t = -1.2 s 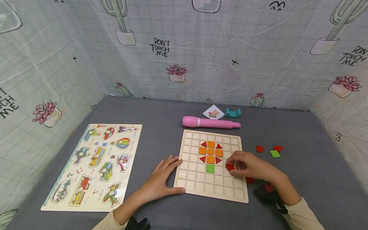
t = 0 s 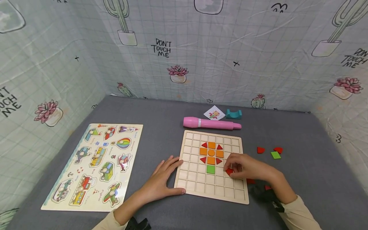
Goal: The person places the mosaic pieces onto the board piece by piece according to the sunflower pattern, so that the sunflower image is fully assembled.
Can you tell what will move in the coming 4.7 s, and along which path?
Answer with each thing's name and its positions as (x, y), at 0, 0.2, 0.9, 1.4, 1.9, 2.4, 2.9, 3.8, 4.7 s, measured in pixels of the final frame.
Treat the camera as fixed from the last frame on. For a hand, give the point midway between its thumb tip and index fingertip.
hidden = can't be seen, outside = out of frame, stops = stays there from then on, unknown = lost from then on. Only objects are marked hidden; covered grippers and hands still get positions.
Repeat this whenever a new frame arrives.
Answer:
red quarter-circle mosaic piece: (229, 171) (229, 172) (229, 172) (229, 172) (228, 168) (222, 169) stops
right hand: (227, 175) (227, 175) (227, 175) (226, 175) (224, 171) (220, 170) (221, 172) (221, 174) (248, 180)

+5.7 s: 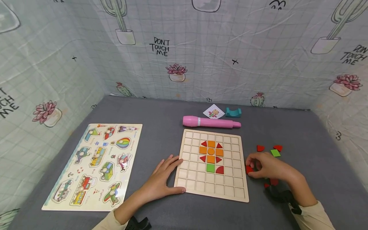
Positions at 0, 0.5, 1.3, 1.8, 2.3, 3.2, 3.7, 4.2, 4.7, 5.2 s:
red quarter-circle mosaic piece: (249, 169) (237, 170) (226, 170) stops
red quarter-circle mosaic piece: (260, 148) (260, 148) (260, 148) (260, 148) (260, 148) (261, 149) (258, 153) (255, 156) (246, 159) (232, 162)
right hand: (247, 171) (235, 172) (225, 171) (225, 172) (235, 165) (257, 153) (257, 155) (252, 157) (242, 162) (229, 166)

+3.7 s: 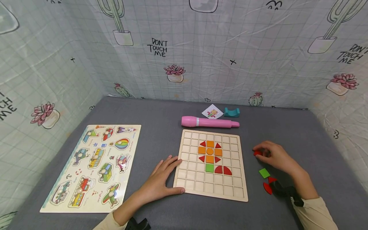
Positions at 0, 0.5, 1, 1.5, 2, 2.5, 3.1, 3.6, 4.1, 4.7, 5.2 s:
red quarter-circle mosaic piece: (257, 153) (253, 156) (244, 159) (231, 162) (217, 166) (207, 168) (200, 168) stops
right hand: (255, 154) (251, 157) (241, 161) (227, 165) (213, 169) (203, 172) (198, 170) (198, 172) (198, 172) (197, 170) (202, 168)

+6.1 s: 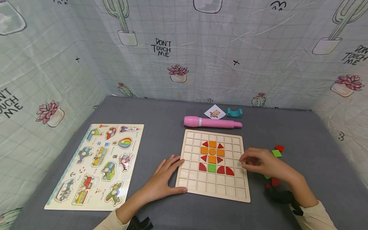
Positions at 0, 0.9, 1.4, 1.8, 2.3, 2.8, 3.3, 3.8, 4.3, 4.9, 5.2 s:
red quarter-circle mosaic piece: (275, 182) (274, 182) (275, 182) (272, 174) (269, 172) (260, 170) (242, 169) (225, 169) (207, 168) (199, 166) (201, 169)
green square mosaic piece: (267, 176) (267, 176) (266, 173) (263, 169) (260, 167) stops
right hand: (241, 166) (275, 179) (274, 182) (272, 176) (269, 175) (259, 173) (240, 171) (222, 171) (204, 171) (196, 168) (198, 172)

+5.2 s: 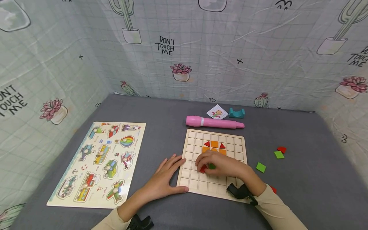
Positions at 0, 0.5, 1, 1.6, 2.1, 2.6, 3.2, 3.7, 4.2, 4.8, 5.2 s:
right hand: (199, 171) (196, 170) (194, 168) (193, 169) (204, 167) (203, 171) (221, 168) (244, 167) (258, 170) (256, 168) (254, 167)

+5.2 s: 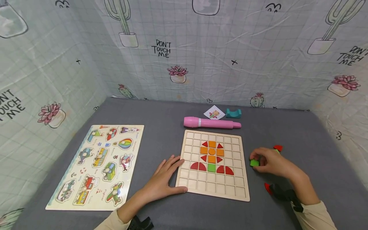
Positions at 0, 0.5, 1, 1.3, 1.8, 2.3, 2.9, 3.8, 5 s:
green square mosaic piece: (254, 163) (243, 165) (233, 169) (224, 173) (214, 177) stops
right hand: (251, 165) (240, 167) (229, 172) (220, 176) (211, 181) (210, 181) (211, 179) (249, 178) (263, 183)

